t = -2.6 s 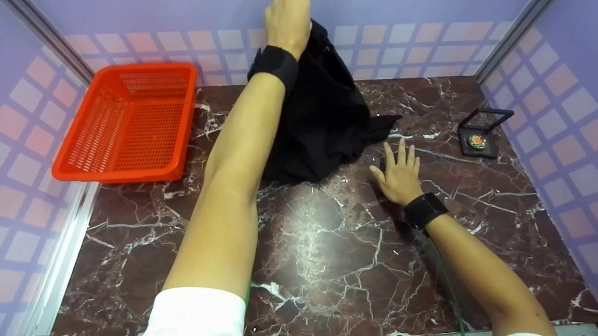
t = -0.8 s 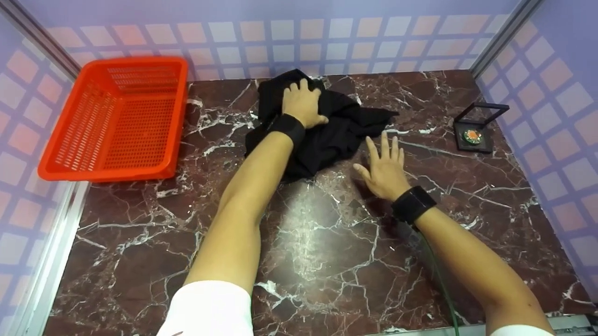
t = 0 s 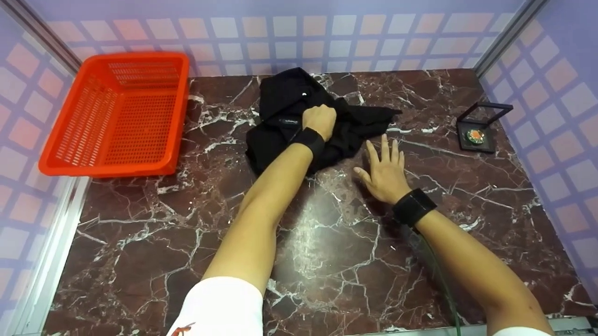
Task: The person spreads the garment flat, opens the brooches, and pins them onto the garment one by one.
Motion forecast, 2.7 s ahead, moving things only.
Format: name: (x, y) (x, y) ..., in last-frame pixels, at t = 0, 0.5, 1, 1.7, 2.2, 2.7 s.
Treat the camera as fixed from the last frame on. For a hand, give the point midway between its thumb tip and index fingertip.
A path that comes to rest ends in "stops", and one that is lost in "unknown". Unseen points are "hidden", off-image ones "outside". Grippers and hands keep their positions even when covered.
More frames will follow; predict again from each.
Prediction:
left hand: (325, 118) (319, 110) (316, 99) (304, 104) (282, 96) unknown
right hand: (357, 151) (334, 162) (308, 163) (315, 165) (326, 170) unknown

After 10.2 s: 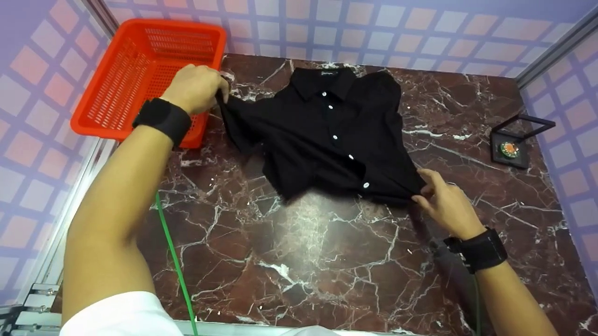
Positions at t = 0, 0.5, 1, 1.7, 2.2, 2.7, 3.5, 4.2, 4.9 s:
black button-up shirt: (327, 135) (328, 135) (330, 136) (327, 137) (328, 139) (329, 140) (333, 144) (333, 149) (332, 154)
right hand: (412, 181) (409, 181) (411, 187) (414, 190) (416, 191) (427, 184) (444, 174) (452, 170) (443, 173)

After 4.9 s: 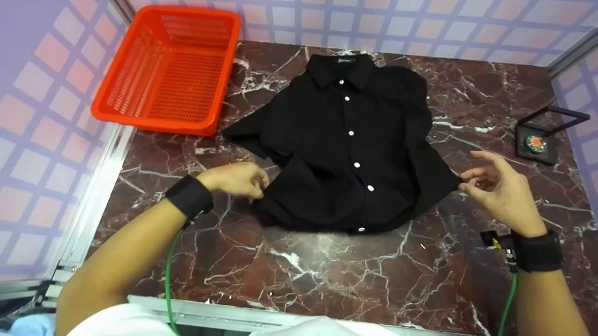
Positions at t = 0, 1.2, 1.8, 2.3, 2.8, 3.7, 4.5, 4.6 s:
black button-up shirt: (346, 145) (347, 148) (349, 149) (359, 151) stops
left hand: (261, 190) (298, 138) (351, 108) (382, 90) (386, 104) stops
right hand: (463, 167) (447, 190) (466, 157) (452, 124) (435, 108) (409, 93) (425, 91) (429, 91)

